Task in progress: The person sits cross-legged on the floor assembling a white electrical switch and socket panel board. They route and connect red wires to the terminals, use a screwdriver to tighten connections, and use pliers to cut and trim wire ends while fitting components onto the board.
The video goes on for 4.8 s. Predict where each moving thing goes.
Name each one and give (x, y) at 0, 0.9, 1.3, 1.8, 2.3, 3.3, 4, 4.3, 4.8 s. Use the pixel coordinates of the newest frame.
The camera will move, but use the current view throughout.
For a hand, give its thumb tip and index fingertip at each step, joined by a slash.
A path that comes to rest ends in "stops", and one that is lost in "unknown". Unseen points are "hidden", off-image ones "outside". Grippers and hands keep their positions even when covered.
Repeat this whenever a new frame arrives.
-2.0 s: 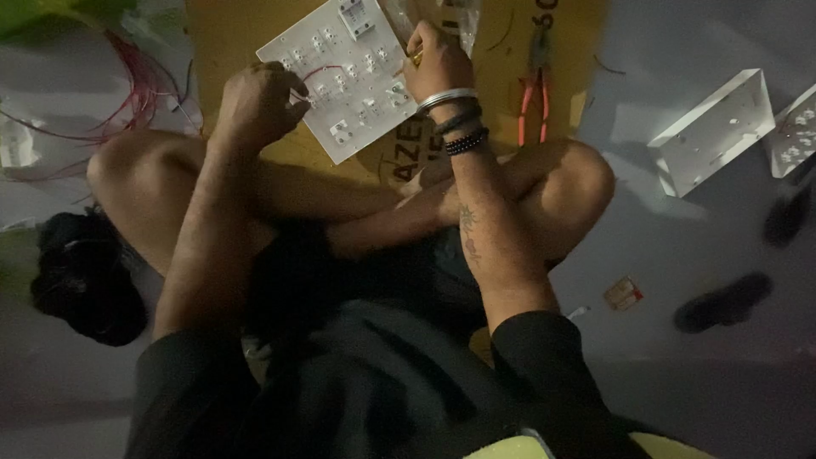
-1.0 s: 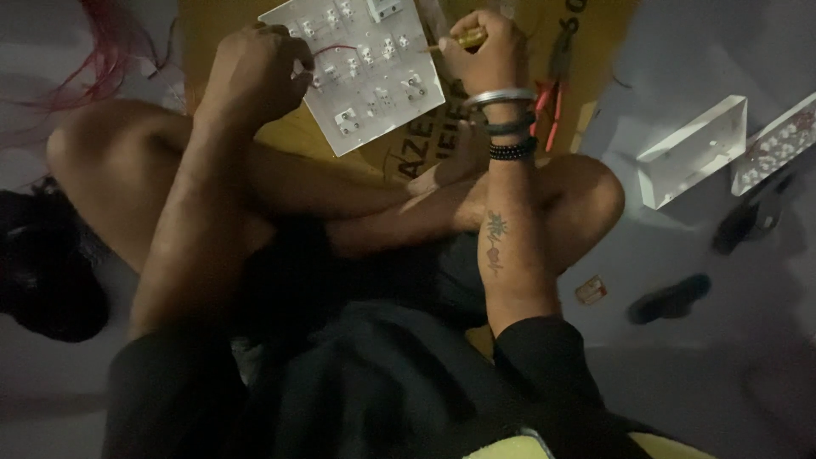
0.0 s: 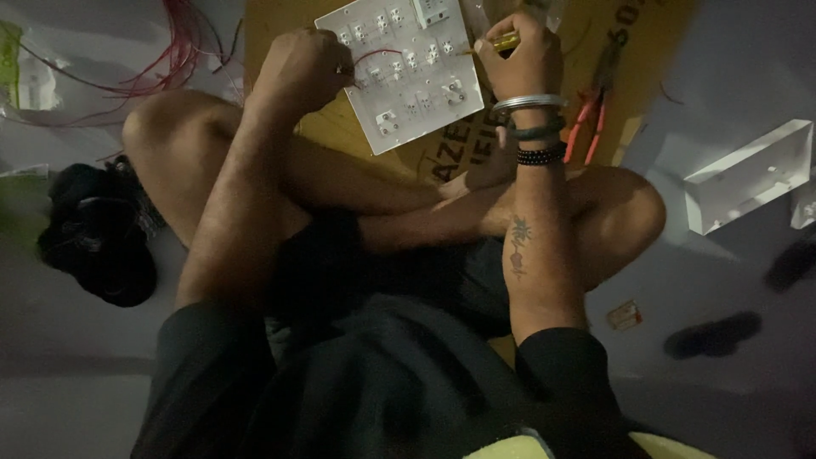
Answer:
yellow-handled screwdriver: (497, 43) (489, 52) (487, 54) (485, 54) (483, 49) (408, 101) (493, 13) (475, 30) (386, 79)
right hand: (481, 40)/(496, 37) (475, 48)/(489, 44) (475, 51)/(487, 46) (476, 50)/(488, 44) (460, 44)/(480, 63) (403, 96)/(395, 77) (473, 17)/outside (463, 21)/outside (377, 75)/(387, 66)

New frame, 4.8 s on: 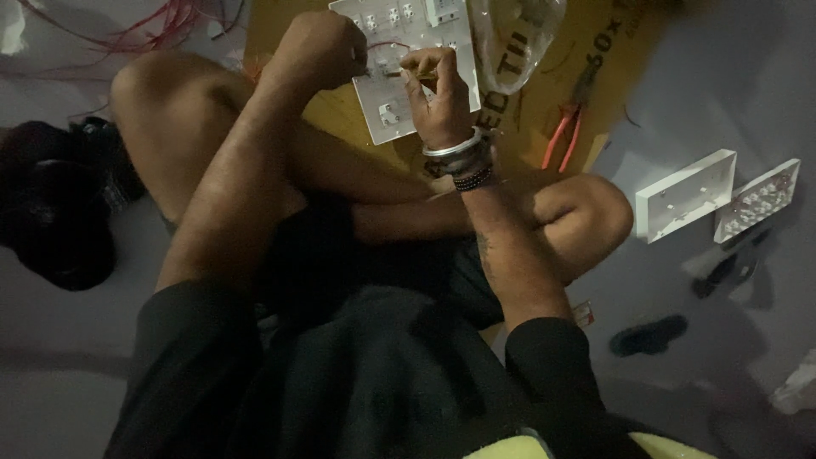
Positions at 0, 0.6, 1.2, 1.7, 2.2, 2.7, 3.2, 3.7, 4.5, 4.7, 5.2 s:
yellow-handled screwdriver: (416, 74) (397, 76) (478, 38) (469, 52) (454, 60) (482, 49) (450, 61) (468, 53) (459, 54) stops
right hand: (407, 69)/(420, 62) (385, 71)/(397, 58) (466, 32)/(481, 4) (458, 52)/(461, 45) (442, 63)/(444, 43) (472, 48)/(472, 37) (444, 60)/(441, 44) (458, 50)/(459, 37) (450, 59)/(452, 39) stops

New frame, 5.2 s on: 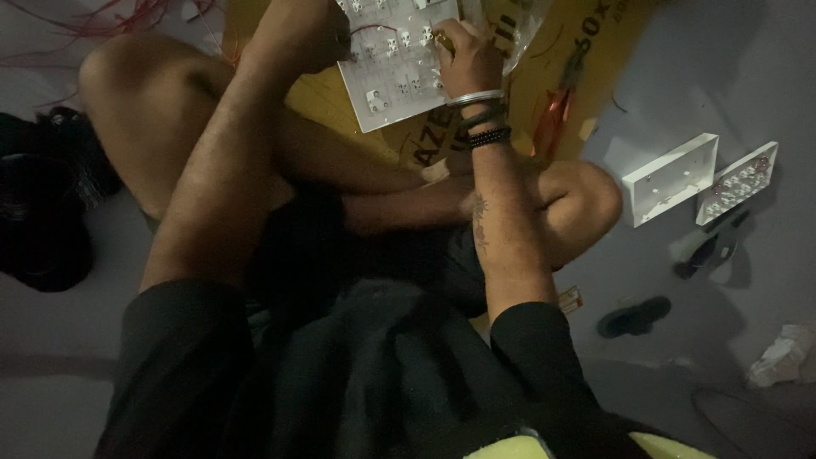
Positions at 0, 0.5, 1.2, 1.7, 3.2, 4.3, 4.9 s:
yellow-handled screwdriver: (444, 41) (444, 42) (444, 44) (451, 38) (442, 44) (377, 58) (362, 64)
left hand: (342, 45)/(331, 41) (333, 38)/(325, 44) (331, 31)/(326, 29) (342, 42)/(326, 41) (335, 43)/(326, 42) (330, 29)/(326, 30) (335, 37)/(325, 35)
right hand: (437, 43)/(438, 27) (436, 44)/(440, 27) (441, 47)/(438, 30) (442, 42)/(436, 26) (432, 47)/(434, 32) (372, 60)/(379, 38) (362, 57)/(347, 36)

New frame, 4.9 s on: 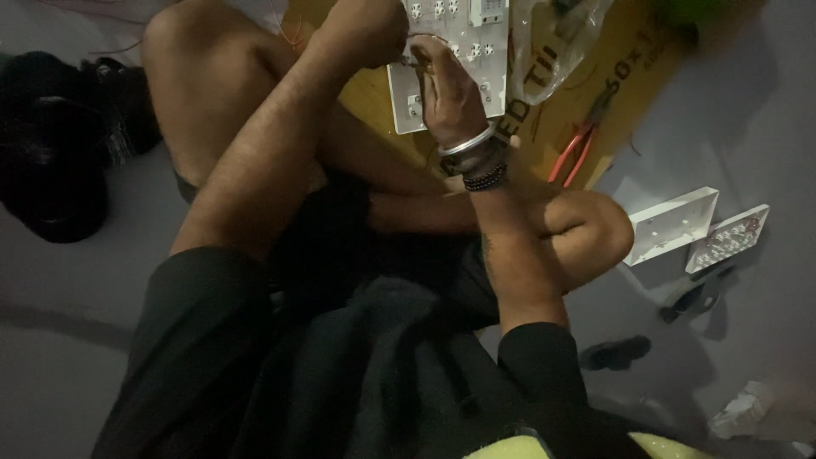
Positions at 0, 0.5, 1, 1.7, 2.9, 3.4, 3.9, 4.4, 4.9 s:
yellow-handled screwdriver: (425, 69) (439, 69) (408, 65) (423, 63) (481, 97) (502, 102) (696, 176) (591, 147) (533, 182)
left hand: (395, 39)/(386, 34) (388, 39)/(380, 36) (392, 41)/(382, 38) (397, 41)/(387, 37) (409, 17)/(395, 23) (415, 10)/(400, 19) (439, 37)/(439, 15) (491, 87)/(492, 71) (482, 81)/(480, 78)
right hand: (425, 62)/(418, 40) (421, 56)/(412, 35) (426, 52)/(416, 25) (426, 49)/(428, 24) (428, 67)/(438, 34) (440, 65)/(446, 44) (589, 115)/(621, 90) (529, 139)/(540, 99) (567, 147)/(577, 142)

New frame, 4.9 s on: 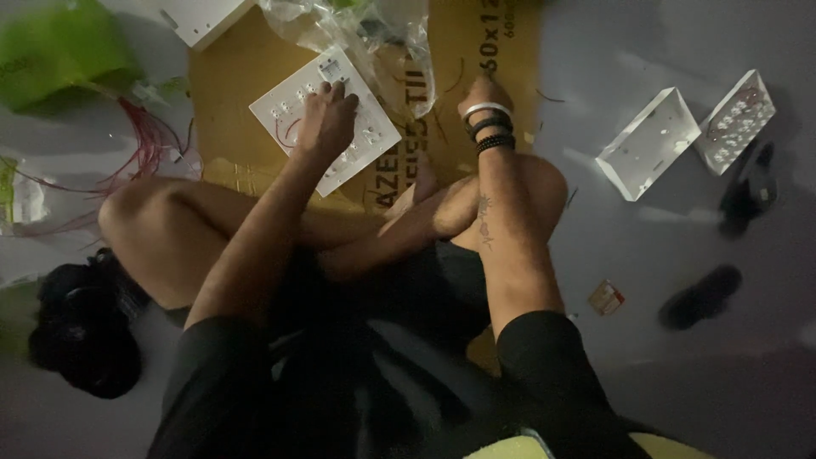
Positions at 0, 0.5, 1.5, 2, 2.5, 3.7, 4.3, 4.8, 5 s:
white switch panel board: (325, 120) (325, 118) (337, 163) (317, 177) (340, 196) (340, 260) stops
red-handled pliers: (487, 98) (490, 93) (435, 176) (410, 202) (391, 208) (383, 225) (377, 238) (376, 241) (395, 210)
left hand: (356, 110)/(354, 110) (355, 110)/(357, 111) (295, 136)/(300, 129) (250, 183)/(255, 195) (284, 227)/(281, 234) (307, 217)/(303, 223) (355, 259)/(352, 252) (353, 262)/(353, 257) (351, 266)/(350, 261)
right hand: (466, 105)/(473, 95) (485, 128)/(495, 137) (427, 191)/(415, 178) (418, 226)/(424, 187) (409, 236)/(410, 196) (388, 243)/(400, 236) (391, 251)/(394, 238) (394, 254)/(395, 237) (395, 231)/(400, 223)

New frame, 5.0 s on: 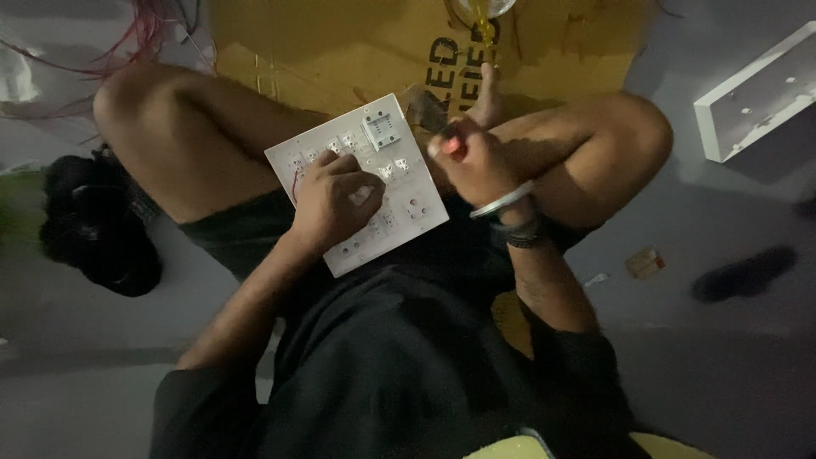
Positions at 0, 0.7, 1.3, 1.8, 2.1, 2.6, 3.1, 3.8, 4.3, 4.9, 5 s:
red-handled pliers: (440, 128) (425, 215) (417, 209) (417, 211) (415, 212) (417, 213) (419, 210) (508, 43) (524, 58) stops
right hand: (435, 154)/(442, 142) (432, 252)/(437, 238) (424, 246)/(435, 236) (426, 249)/(442, 236) (421, 249)/(438, 241) (425, 251)/(441, 237) (432, 243)/(445, 219) (511, 63)/(524, 31) (399, 185)/(388, 176) (403, 186)/(398, 178) (406, 190)/(397, 180)

